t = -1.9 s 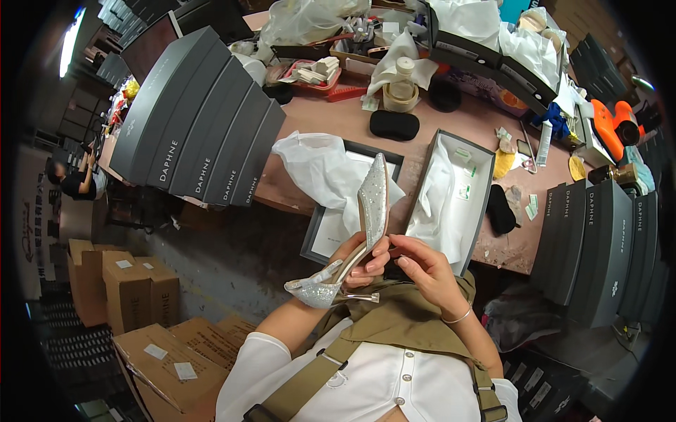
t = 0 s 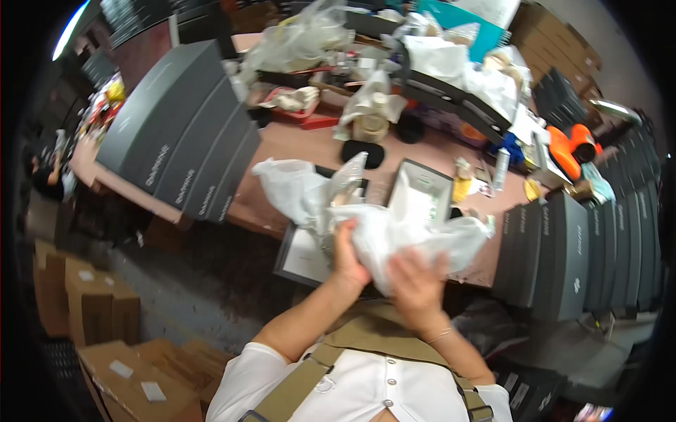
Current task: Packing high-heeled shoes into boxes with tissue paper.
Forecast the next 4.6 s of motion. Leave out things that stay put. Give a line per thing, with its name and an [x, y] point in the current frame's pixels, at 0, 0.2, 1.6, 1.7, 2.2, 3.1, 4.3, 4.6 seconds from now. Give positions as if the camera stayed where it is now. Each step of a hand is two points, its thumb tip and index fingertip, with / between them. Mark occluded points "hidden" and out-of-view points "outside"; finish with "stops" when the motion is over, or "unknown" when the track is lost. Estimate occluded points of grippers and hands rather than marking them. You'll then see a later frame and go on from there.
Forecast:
silver glitter high-heeled shoe: hidden hidden [393, 256] [350, 232] [331, 238] [320, 245] [406, 232] [407, 234]
translucent white shoe wrap: hidden hidden [402, 205] [343, 183] [327, 193] [314, 205] [416, 202] [416, 202]
translucent white shoe wrap: [407, 241] [382, 237] [466, 191] [466, 191] [466, 191] [466, 191] hidden hidden
white tissue paper sheet: [412, 200] [412, 200] [412, 200] [412, 200] [419, 224] [435, 228] [412, 246] [412, 246]
left hand: [351, 221]/[369, 215] [319, 209]/[344, 201] [383, 238]/[397, 239] [336, 219]/[357, 221] [316, 228]/[338, 229] [304, 234]/[325, 235] [325, 146]/[320, 142] [312, 109]/[299, 114]
right hand: [398, 282]/[394, 265] [387, 303]/[383, 285] [425, 255]/[429, 234] [394, 241]/[401, 224] [411, 226]/[423, 224] [442, 236]/[441, 219] [407, 244]/[404, 239] [405, 252]/[410, 254]

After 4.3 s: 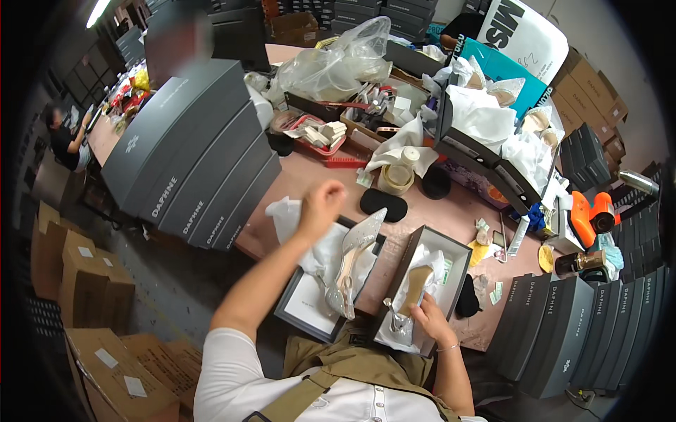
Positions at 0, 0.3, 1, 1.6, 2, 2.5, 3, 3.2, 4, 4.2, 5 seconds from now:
silver glitter high-heeled shoe: [413, 292] [413, 293] [407, 289] [469, 314] [393, 322] [373, 316] [377, 324] [374, 326] [387, 312] [375, 313] [348, 346]
translucent white shoe wrap: [429, 265] [427, 265] [427, 267] [492, 286] [414, 273] [413, 284] [394, 282] [435, 264] [425, 289] stops
small cream insert pad: hidden [326, 134] [344, 133] hidden hidden hidden hidden hidden hidden hidden hidden
left hand: [346, 196]/[341, 190] [337, 146]/[323, 148] [333, 137]/[333, 136] [440, 304]/[438, 266] [382, 309]/[402, 313] [369, 299]/[380, 296] [381, 315]/[400, 325] [369, 325]/[386, 329] [381, 317]/[381, 289] [371, 311]/[368, 284] [335, 331]/[349, 343]
right hand: [412, 306]/[410, 298] [408, 312]/[412, 312] [404, 306]/[408, 304] [454, 338]/[454, 322] [413, 329]/[417, 316] [420, 317]/[412, 312] [421, 298]/[422, 291] [460, 270]/[457, 267] [367, 286]/[370, 270] [353, 275]/[352, 261] [389, 352]/[396, 312]

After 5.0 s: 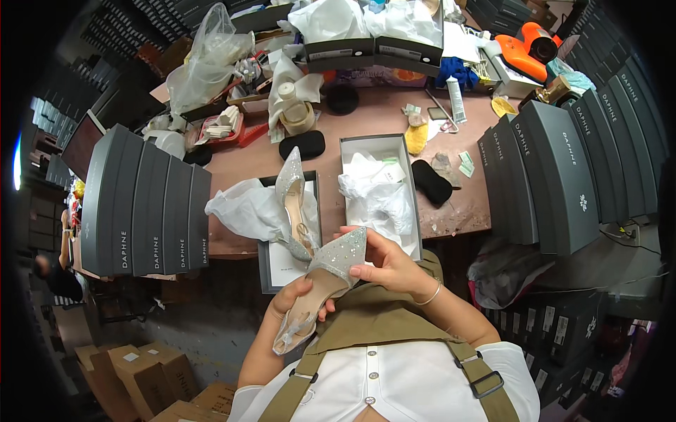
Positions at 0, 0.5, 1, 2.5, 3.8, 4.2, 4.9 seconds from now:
silver glitter high-heeled shoe: [294, 204] [294, 204] [294, 204] [283, 201] [322, 185] stops
silver glitter high-heeled shoe: [321, 287] [319, 277] [308, 276] [253, 236] [277, 213] [277, 206] [277, 206]
translucent white shoe wrap: [375, 198] [375, 198] [375, 198] [375, 198] [375, 198] [366, 193] [349, 261]
left hand: [307, 278]/[334, 285] [309, 274]/[331, 292] [314, 274]/[339, 265] [263, 251]/[262, 240] [275, 235]/[258, 221] [368, 242]/[324, 197] [305, 254]/[310, 238]
right hand: [352, 273]/[342, 231] [341, 282]/[341, 222] [332, 275]/[331, 222] [305, 252]/[307, 236] [330, 246]/[330, 214] [411, 214]/[398, 193] [478, 224]/[463, 223]

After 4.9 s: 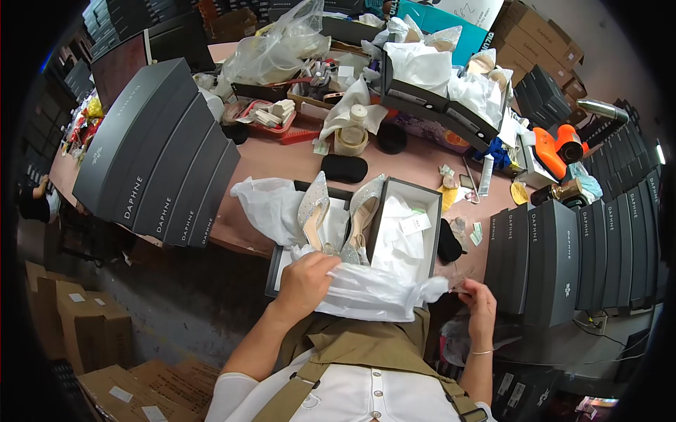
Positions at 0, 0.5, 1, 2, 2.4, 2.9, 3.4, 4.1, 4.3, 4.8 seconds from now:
translucent white shoe wrap: [370, 291] [377, 265] [290, 259] [392, 298] [373, 274] [369, 275] [360, 281] [344, 276] [356, 271] [378, 247]
translucent white shoe wrap: [396, 293] [386, 240] [487, 220] [411, 218] stops
left hand: [332, 273]/[342, 260] [376, 292]/[361, 263] [233, 236]/[252, 224] [335, 300]/[347, 275] [291, 266]/[290, 261] [289, 273]/[288, 261] [292, 265]/[295, 254] [254, 225]/[257, 224] [267, 232]/[269, 232] [296, 245]/[287, 230]
right hand: [481, 286]/[467, 283] [392, 278]/[389, 290] [514, 235]/[504, 229] [416, 296]/[412, 288] [447, 269]/[448, 264] [445, 270]/[449, 263] [357, 268]/[359, 260] [436, 299]/[437, 292] [445, 280]/[451, 263] [411, 262]/[416, 260]

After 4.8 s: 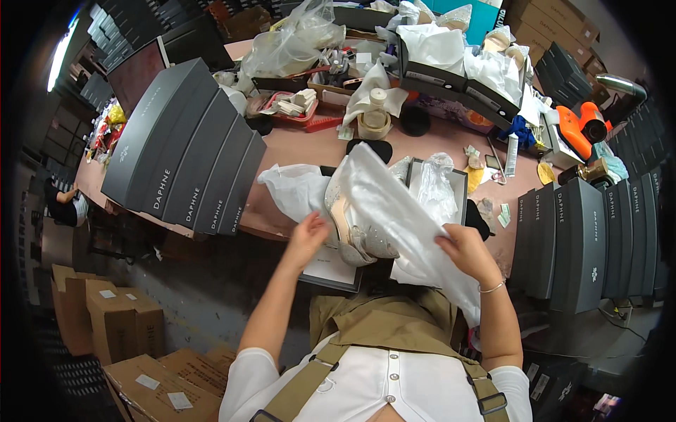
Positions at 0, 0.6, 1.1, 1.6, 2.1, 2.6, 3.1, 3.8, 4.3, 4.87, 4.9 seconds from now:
silver glitter high-heeled shoe: [340, 216] [368, 313] [396, 321] [397, 313] [398, 316] [397, 315] [399, 323] [395, 315] [396, 310] [382, 304] [381, 299]
translucent white shoe wrap: [407, 227] [355, 226] [388, 239] [385, 235] [399, 227] [390, 227] [383, 240] [398, 255] [395, 252] [413, 237] [407, 241]
left hand: [327, 227]/[318, 213] [351, 268]/[388, 277] [389, 278]/[393, 271] [373, 266]/[389, 262] [391, 265]/[400, 260] [390, 273]/[399, 260] [378, 276]/[406, 260] [394, 302]/[405, 274] [394, 293]/[406, 273] [386, 275]/[405, 258] [384, 271]/[402, 253]
right hand: [439, 242]/[445, 240] [410, 252]/[400, 237] [430, 287]/[427, 274] [431, 270]/[433, 264] [425, 282]/[425, 263] [424, 287]/[419, 260] [428, 295]/[413, 276] [442, 281]/[431, 261] [447, 275]/[429, 255] [435, 273]/[425, 249] [432, 271]/[426, 250]

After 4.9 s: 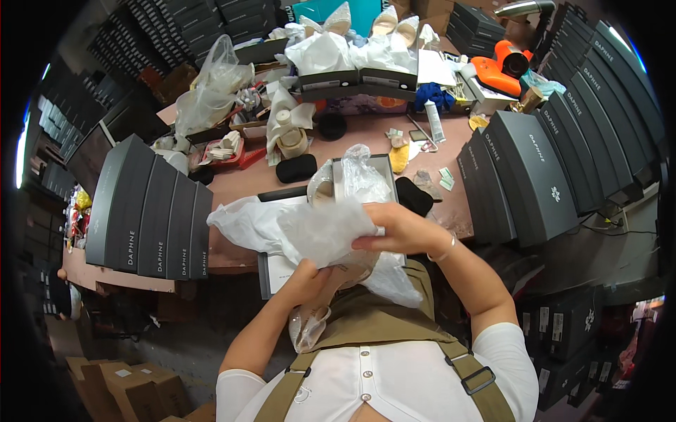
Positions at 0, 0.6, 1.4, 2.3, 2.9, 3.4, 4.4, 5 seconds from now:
silver glitter high-heeled shoe: [330, 293] [324, 300] [328, 289] [326, 289] [342, 272] [348, 286] [330, 272] [274, 242]
translucent white shoe wrap: [336, 234] [358, 273] [364, 242] [358, 256] [333, 233] [346, 249] [313, 230] [266, 205]
left hand: [331, 268]/[342, 248] [335, 271]/[338, 243] [340, 260]/[336, 229] [333, 276]/[330, 244] [330, 258]/[313, 231] [340, 255]/[325, 222] [322, 247]/[311, 228] [267, 218]/[255, 197]
right hand: [360, 252]/[349, 235] [384, 243]/[380, 233] [363, 276]/[348, 266] [375, 229]/[377, 230] [329, 252]/[331, 248] [357, 284]/[353, 263] [338, 255]/[332, 222] [357, 217]/[373, 182]

